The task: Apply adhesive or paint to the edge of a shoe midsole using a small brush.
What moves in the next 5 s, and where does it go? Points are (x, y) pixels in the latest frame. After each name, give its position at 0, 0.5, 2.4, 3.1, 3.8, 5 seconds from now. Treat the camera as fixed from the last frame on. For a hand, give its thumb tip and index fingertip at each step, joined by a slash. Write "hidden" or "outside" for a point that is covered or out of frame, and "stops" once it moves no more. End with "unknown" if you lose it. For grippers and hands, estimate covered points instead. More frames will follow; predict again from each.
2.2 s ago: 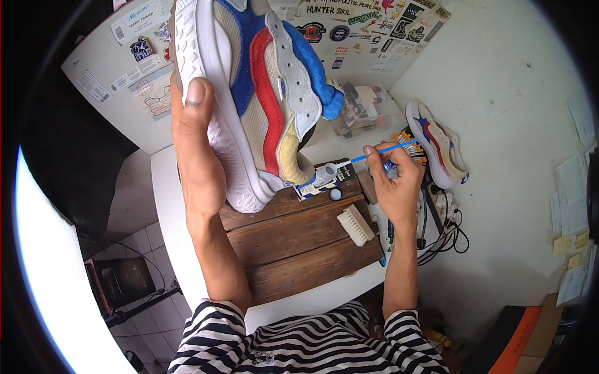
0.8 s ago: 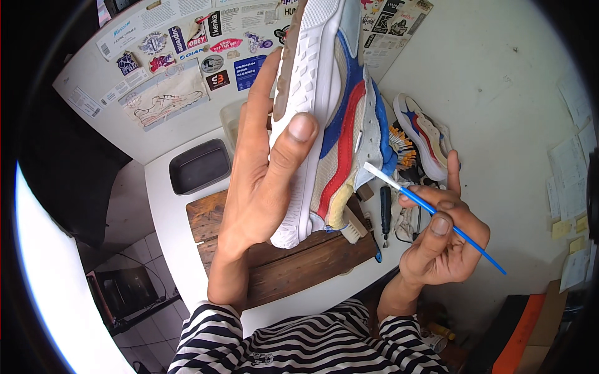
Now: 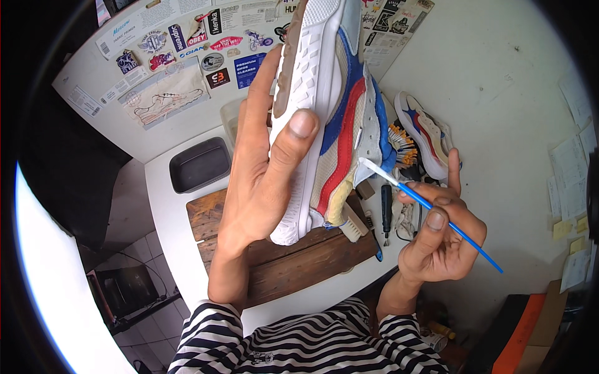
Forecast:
white sneaker with red and blue stripes: (334, 119) hidden (336, 119) (335, 118) (337, 116) (240, 107)
small blue-handled paintbrush: (431, 209) (429, 215) (419, 230) (420, 228) (424, 231) (336, 149)
right hand: (438, 212)/(442, 202) (436, 214)/(441, 206) (422, 222)/(432, 214) (421, 222)/(431, 214) (417, 221)/(429, 215) (326, 155)/(333, 154)

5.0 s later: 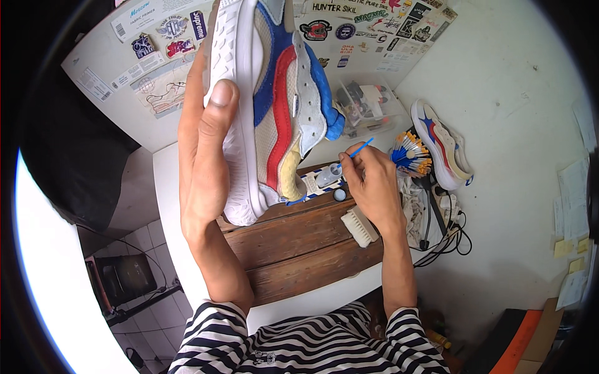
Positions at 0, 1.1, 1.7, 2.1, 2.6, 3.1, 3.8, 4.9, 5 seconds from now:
white sneaker with red and blue stripes: (269, 103) (276, 105) (332, 115) (334, 119) (337, 119) (334, 118) hidden (328, 116) (330, 115)
small blue-handled paintbrush: (356, 153) (375, 172) (448, 210) (443, 207) (448, 210) (448, 210) (445, 217) (430, 230) (436, 227)
left hand: (217, 86)/(212, 58) (238, 84)/(222, 45) (296, 102)/(275, 62) (307, 108)/(279, 59) (311, 110)/(283, 56) (307, 107)/(280, 62) unknown
right hand: (345, 159)/(352, 158) (368, 175)/(370, 168) (459, 212)/(462, 204) (456, 207)/(454, 199) (451, 207)/(455, 200) (449, 208)/(458, 201) (451, 213)/(452, 205) (433, 225)/(441, 215) (437, 222)/(444, 212)

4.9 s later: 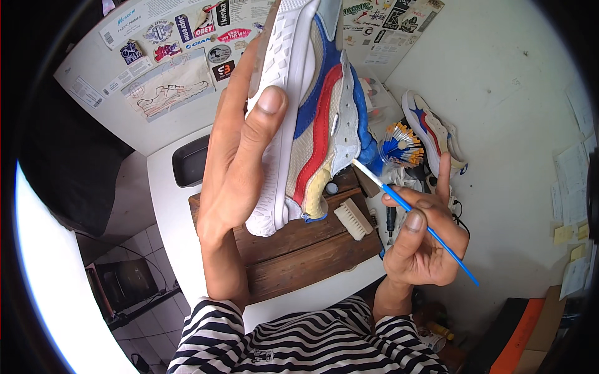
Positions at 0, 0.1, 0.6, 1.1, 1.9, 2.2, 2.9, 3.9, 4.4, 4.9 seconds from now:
small blue-handled paintbrush: (418, 218) (425, 214) (427, 211) (424, 217) (396, 229) (394, 232) (390, 237) (402, 229) (400, 233) (384, 231)
right hand: (422, 213)/(430, 202) (425, 210)/(433, 199) (431, 209)/(437, 198) (425, 212)/(433, 201) (391, 223)/(402, 224) (389, 223)/(402, 222) (386, 227)/(399, 230) (400, 226)/(411, 221) (388, 226)/(404, 225) (376, 227)/(391, 228)

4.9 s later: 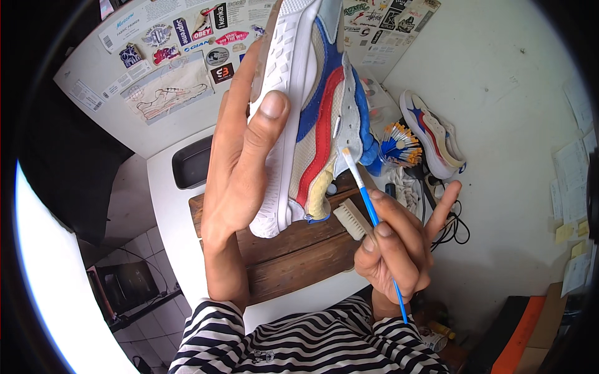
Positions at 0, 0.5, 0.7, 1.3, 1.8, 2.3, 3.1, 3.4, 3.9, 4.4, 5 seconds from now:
white sneaker with red and blue stripes: (312, 110) (256, 105) (240, 105) (234, 104) (239, 104) (240, 104) (244, 104) (243, 104) (304, 144) (354, 145) (352, 142)
small blue-handled paintbrush: (380, 230) (442, 175) (397, 156) (341, 148) (353, 149) (367, 154) (365, 154) (370, 153) (470, 184) (457, 232) (445, 216)
left hand: (275, 98)/(258, 63) (212, 86)/(225, 74) (180, 89)/(202, 84) (162, 93)/(184, 84) (174, 87)/(197, 80) (175, 87)/(199, 78) (184, 88)/(203, 81) (184, 88)/(205, 82) (278, 102)/(282, 87) (328, 120)/(317, 86) (316, 117)/(311, 83)
right hand: (373, 226)/(386, 226) (457, 179)/(451, 175) (388, 153)/(390, 155) (333, 152)/(339, 154) (346, 151)/(351, 152) (356, 156)/(359, 154) (359, 154)/(360, 154) (367, 150)/(367, 152) (485, 173)/(473, 173) (475, 239)/(465, 227) (456, 224)/(454, 209)

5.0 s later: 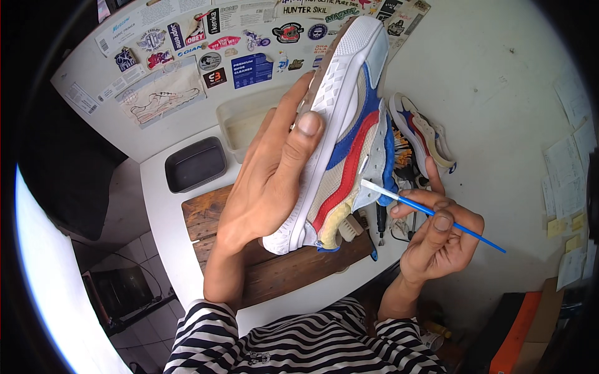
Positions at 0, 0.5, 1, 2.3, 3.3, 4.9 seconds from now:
white sneaker with red and blue stripes: (341, 143) (340, 144) hidden hidden (336, 141) (321, 125)
small blue-handled paintbrush: (434, 213) (433, 212) (431, 217) (430, 215) (422, 231) (445, 220)
right hand: (445, 221)/(443, 206) (442, 217)/(441, 204) (441, 221)/(442, 210) (440, 217)/(439, 206) (424, 230)/(428, 218) (457, 221)/(458, 211)

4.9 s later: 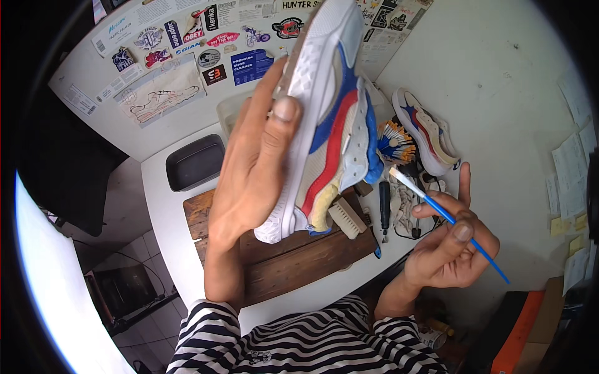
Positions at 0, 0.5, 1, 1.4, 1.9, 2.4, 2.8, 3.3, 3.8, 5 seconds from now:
white sneaker with red and blue stripes: (323, 122) (231, 107) (224, 106) (225, 107) (231, 107) (269, 113) (314, 118) (310, 117) stops
small blue-handled paintbrush: (451, 220) (354, 147) (338, 143) (352, 144) (356, 157) (438, 180) (423, 194) (420, 191) (419, 194) (426, 198)
left hand: (283, 102)/(275, 73) (161, 89)/(177, 72) (157, 68)/(184, 44) (166, 92)/(188, 40) (167, 90)/(193, 40) (204, 84)/(221, 58) (272, 104)/(266, 69) (271, 105)/(261, 70) (272, 107)/(262, 71) (305, 114)/(280, 48)
right hand: (464, 221)/(464, 211) (342, 148)/(348, 149) (327, 148)/(334, 149) (345, 144)/(350, 145) (346, 159)/(349, 157) (460, 175)/(445, 173) (443, 188)/(432, 186) (431, 186)/(433, 180) (437, 188)/(431, 183) (434, 190)/(433, 187)

